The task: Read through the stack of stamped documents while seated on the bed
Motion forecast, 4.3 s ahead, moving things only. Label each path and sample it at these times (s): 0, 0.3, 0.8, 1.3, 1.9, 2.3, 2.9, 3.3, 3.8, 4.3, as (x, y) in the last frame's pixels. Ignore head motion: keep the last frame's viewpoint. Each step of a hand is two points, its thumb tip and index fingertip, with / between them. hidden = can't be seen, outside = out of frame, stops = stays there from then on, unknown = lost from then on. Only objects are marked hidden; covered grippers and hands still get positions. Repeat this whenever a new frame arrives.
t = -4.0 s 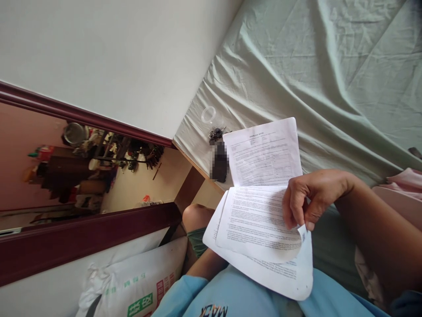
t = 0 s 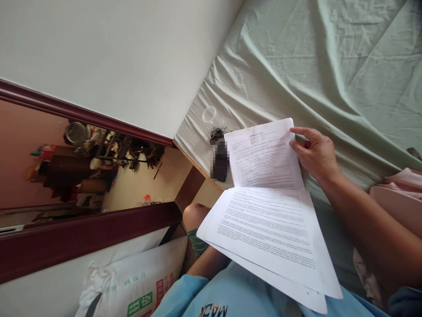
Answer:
stack of stamped white documents: (267, 201) (269, 198) (270, 172) (270, 177) (272, 182) (277, 188) (269, 186) (277, 191) (285, 196) (290, 202)
right hand: (291, 143)/(288, 131) (291, 143)/(289, 130) (294, 140)/(288, 134) (291, 131)/(297, 118) (284, 137)/(283, 147) (278, 152)/(280, 149) (277, 151)/(272, 149) (282, 144)/(276, 144) (280, 153)/(282, 157) (292, 158)/(295, 165)

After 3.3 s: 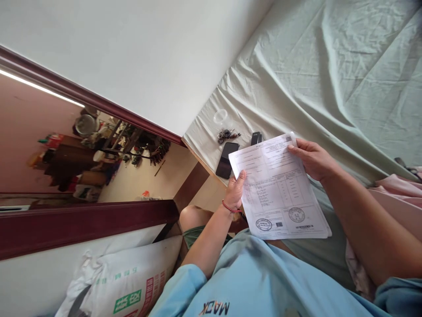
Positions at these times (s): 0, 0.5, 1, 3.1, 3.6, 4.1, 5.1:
stack of stamped white documents: (278, 188) (284, 194) (289, 201) (297, 185) stops
left hand: (246, 170)/(251, 168) (247, 170)/(249, 174) (248, 179)/(247, 186) (246, 153)/(243, 151) (260, 137)/(251, 131) (258, 138)/(250, 132) (261, 127)/(261, 120)
right hand: (285, 145)/(280, 146) (283, 155)/(284, 159) (293, 161)/(296, 168) (304, 149)/(303, 153) (302, 150)/(300, 152) stops

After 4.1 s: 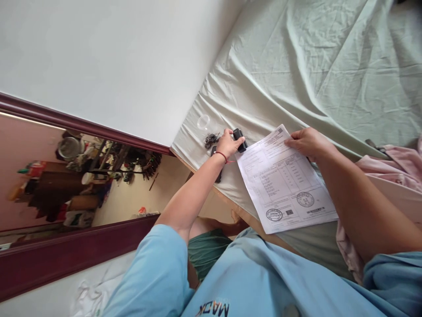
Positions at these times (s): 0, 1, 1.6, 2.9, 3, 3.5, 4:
stack of stamped white documents: (285, 180) (284, 179) (275, 183) (262, 168) stops
left hand: (243, 138)/(235, 134) (244, 127)/(244, 120) (198, 133)/(202, 130) (240, 188)/(237, 201) (240, 189)/(237, 202) stops
right hand: (284, 144)/(283, 146) (283, 145)/(284, 147) (273, 147)/(273, 146) (282, 132)/(283, 133) (282, 132)/(285, 134) (284, 131)/(287, 132) (276, 137)/(276, 137)

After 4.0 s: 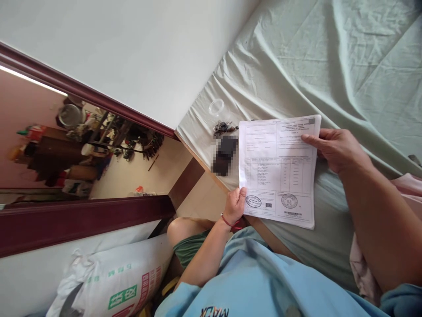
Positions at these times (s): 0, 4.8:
right hand: (300, 136)/(298, 136) (295, 152)/(292, 153)

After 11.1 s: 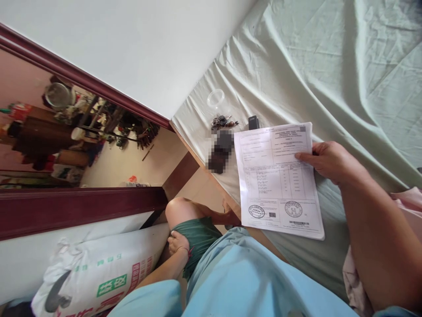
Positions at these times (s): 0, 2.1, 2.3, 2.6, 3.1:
left hand: (172, 233)/(177, 239) (193, 251)/(195, 263) (215, 235)/(219, 237) (214, 204)/(220, 218) (228, 182)/(237, 175)

